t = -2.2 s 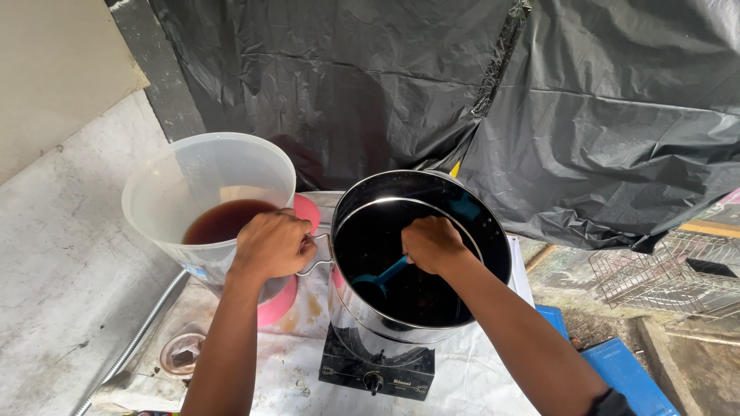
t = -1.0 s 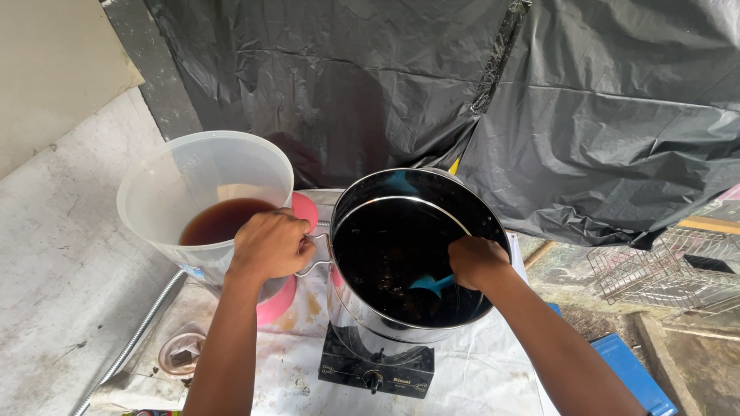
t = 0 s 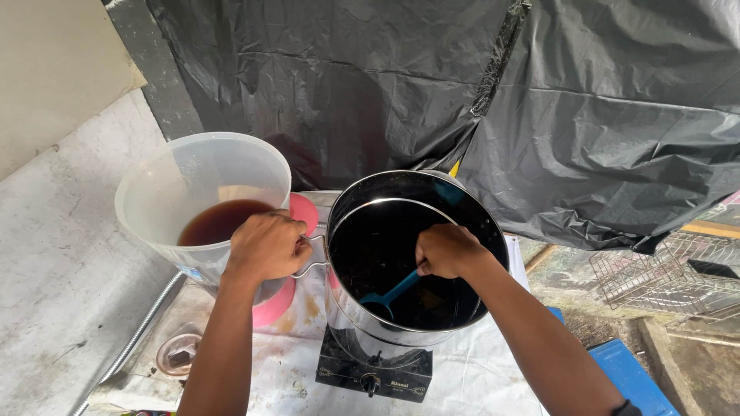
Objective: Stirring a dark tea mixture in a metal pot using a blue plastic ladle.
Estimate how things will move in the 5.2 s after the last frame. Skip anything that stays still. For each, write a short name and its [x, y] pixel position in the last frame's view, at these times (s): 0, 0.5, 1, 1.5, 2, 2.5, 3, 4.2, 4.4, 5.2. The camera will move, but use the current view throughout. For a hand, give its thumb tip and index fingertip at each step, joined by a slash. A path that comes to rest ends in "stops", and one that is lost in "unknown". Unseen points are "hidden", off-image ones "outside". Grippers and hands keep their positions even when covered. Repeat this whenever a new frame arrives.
blue plastic ladle: [393, 294] [395, 274] [418, 269] [432, 289] [408, 305] [401, 287] [394, 278] [415, 269] [423, 273] [410, 277]
right hand: [418, 270]/[419, 269] [430, 252]/[434, 247] [448, 258]/[455, 257] [456, 269]/[456, 269] [426, 282]/[428, 271] [428, 252]/[424, 244] [406, 240]/[401, 227] [391, 227]/[407, 251] [392, 233]/[408, 261] [394, 220]/[398, 242]

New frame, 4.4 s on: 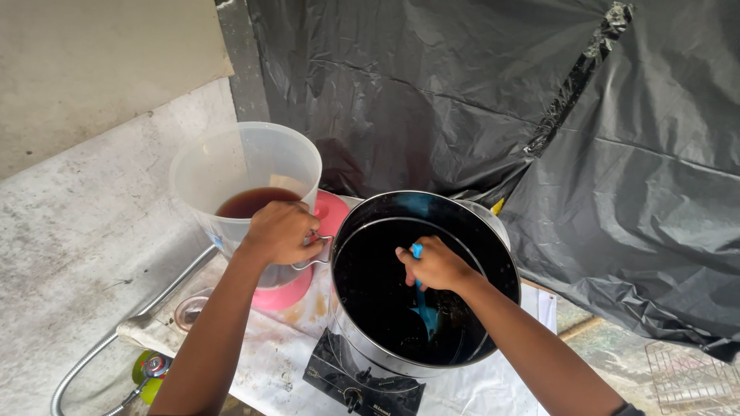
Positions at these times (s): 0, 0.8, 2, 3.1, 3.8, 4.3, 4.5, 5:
blue plastic ladle: [421, 300] [405, 300] [436, 300] [408, 282] [428, 277] [420, 310] [408, 317] [390, 292]
right hand: [400, 252]/[409, 284] [402, 238]/[403, 262] [415, 247]/[428, 274] [413, 247]/[415, 259] [424, 237]/[437, 245] [397, 266]/[409, 293] [394, 266]/[402, 294] [394, 258]/[395, 271]

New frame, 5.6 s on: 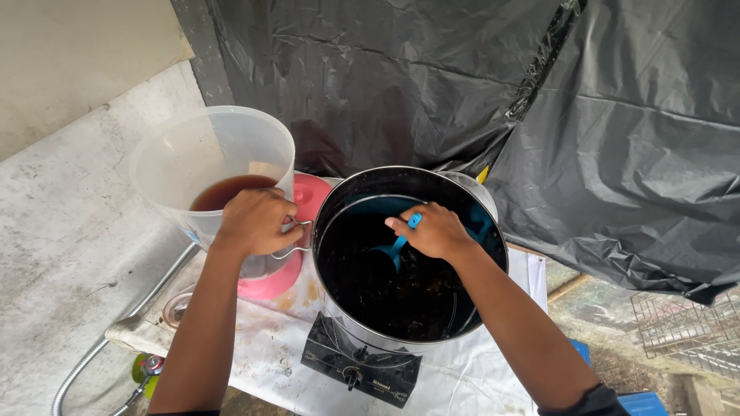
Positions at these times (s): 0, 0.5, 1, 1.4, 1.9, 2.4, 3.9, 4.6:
blue plastic ladle: [397, 246] [413, 254] [410, 277] [389, 290] [374, 263] [400, 248] [395, 288] [401, 252]
right hand: [391, 218]/[397, 233] [391, 222]/[406, 245] [389, 230]/[404, 261] [380, 246]/[384, 270] [382, 230]/[382, 245] [398, 212]/[401, 232] [385, 239]/[397, 268] [398, 222]/[403, 240]

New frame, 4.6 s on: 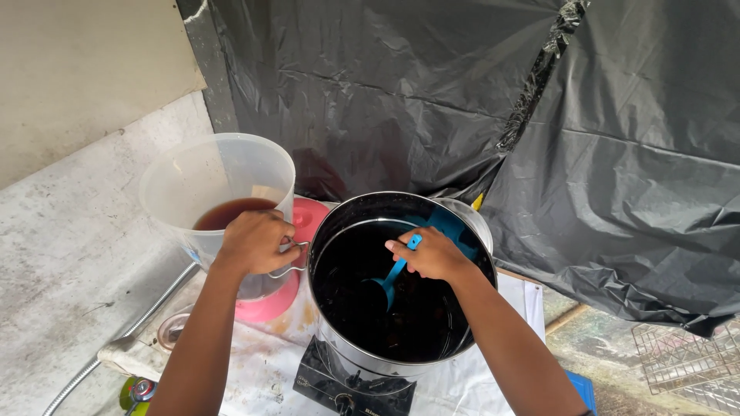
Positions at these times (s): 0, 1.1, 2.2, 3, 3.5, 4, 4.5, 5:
blue plastic ladle: [393, 274] [405, 310] [393, 281] [413, 304] [388, 310] [383, 280] [407, 271] [414, 286]
right hand: [390, 245]/[395, 263] [387, 267]/[399, 294] [395, 239]/[402, 259] [391, 258]/[408, 281] [382, 256]/[391, 287] [390, 241]/[391, 259] [396, 238]/[408, 246] [394, 245]/[411, 269]

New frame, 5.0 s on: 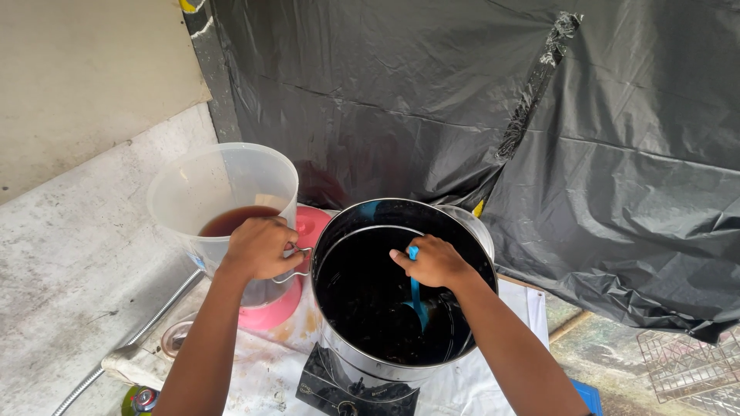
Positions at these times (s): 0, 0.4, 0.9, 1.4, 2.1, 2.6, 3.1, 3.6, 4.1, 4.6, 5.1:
blue plastic ladle: [415, 292] [410, 312] [388, 312] [382, 290] [408, 282] [418, 307] [406, 318] [383, 309] [390, 295] [410, 298] [409, 316]
right hand: [395, 252]/[412, 275] [390, 253]/[405, 289] [385, 257]/[387, 283] [388, 251]/[391, 270] [397, 251]/[397, 264] [397, 260]/[395, 272] [389, 256]/[388, 275] [382, 253]/[387, 273] [390, 249]/[392, 265] [397, 253]/[396, 268] [389, 261]/[385, 272]

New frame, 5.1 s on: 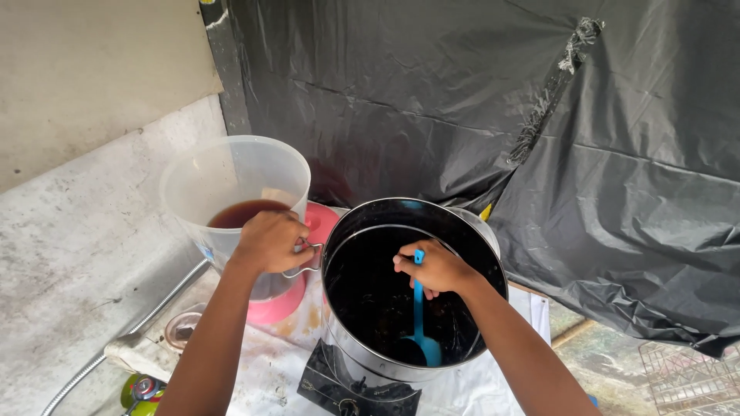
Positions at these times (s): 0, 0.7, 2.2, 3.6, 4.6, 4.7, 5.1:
blue plastic ladle: [419, 317] [390, 299] [427, 312] [398, 280] [427, 305] [424, 312] [413, 316]
right hand: [400, 261]/[396, 271] [396, 245]/[390, 257] [404, 261]/[402, 275] [405, 238]/[402, 255] [407, 256]/[404, 268] [407, 259]/[403, 274] [398, 253]/[395, 273]

